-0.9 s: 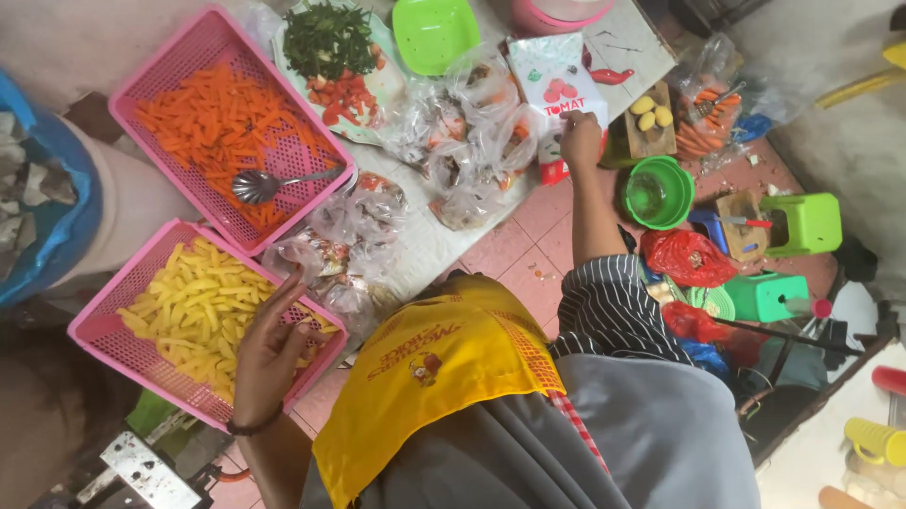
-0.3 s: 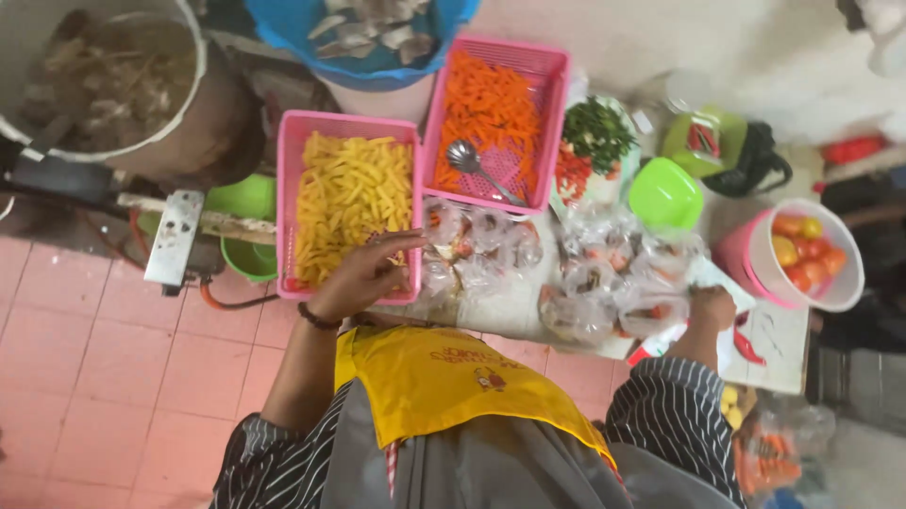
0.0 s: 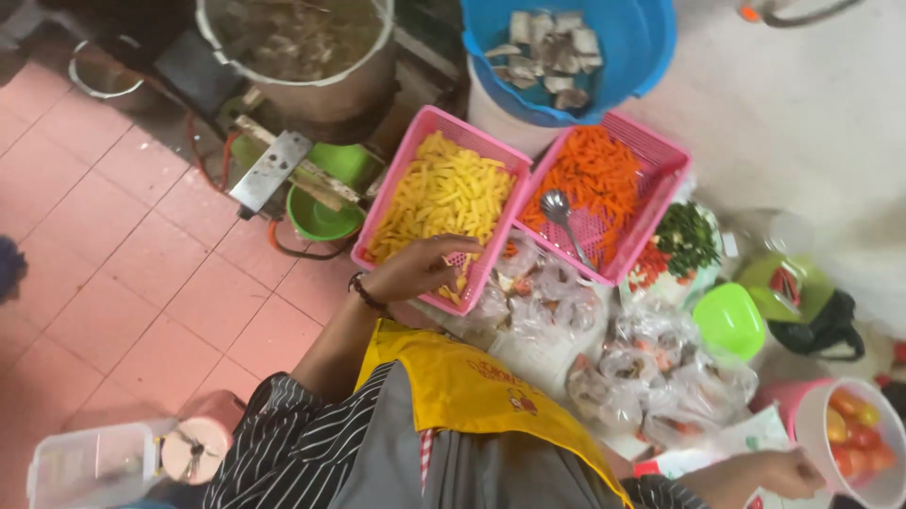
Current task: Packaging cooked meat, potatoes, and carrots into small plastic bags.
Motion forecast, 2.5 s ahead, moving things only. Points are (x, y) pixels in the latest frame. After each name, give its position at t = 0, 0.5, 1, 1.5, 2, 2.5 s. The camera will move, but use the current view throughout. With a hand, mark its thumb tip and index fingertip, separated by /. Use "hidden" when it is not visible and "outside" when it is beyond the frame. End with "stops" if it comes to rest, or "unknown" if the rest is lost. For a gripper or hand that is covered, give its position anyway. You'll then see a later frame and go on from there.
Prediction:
white and red pack of plastic bags: (719, 452) (648, 402) (506, 301) (516, 316) (812, 368) (719, 398)
small clear plastic bag: hidden hidden hidden hidden (495, 287) (484, 308)
left hand: (452, 274)/(480, 246) (472, 276)/(491, 245) (519, 279)/(522, 255) (525, 288)/(512, 279) (480, 272)/(498, 255) (477, 295)/(516, 281)
right hand: (793, 424)/(795, 432) (845, 332)/(845, 340) (536, 257)/(550, 264) (568, 280)/(564, 285) (734, 307)/(730, 306) (584, 287)/(586, 230)

